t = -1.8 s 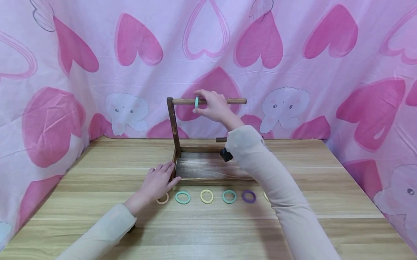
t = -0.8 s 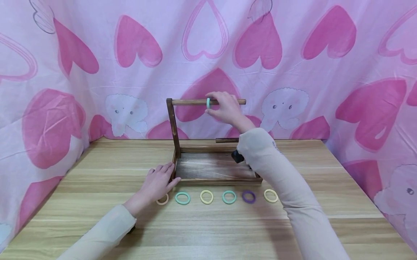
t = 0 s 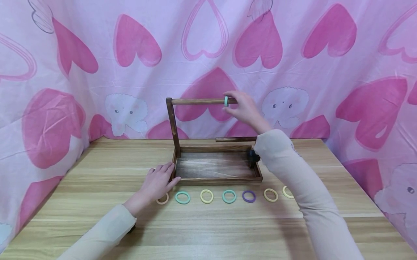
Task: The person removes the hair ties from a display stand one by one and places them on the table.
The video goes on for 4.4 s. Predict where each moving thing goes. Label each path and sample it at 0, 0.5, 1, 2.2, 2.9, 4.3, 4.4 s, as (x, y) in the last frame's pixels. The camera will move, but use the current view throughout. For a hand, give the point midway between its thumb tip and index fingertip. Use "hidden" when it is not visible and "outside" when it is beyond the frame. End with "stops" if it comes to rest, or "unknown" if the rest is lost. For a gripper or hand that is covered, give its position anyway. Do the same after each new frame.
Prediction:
mint green hair tie: (226, 102) (237, 101) (250, 103) (262, 122) (270, 133) (301, 158) (305, 162)
right hand: (224, 101) (235, 100) (247, 101) (260, 120) (269, 132) (302, 158) (305, 162)

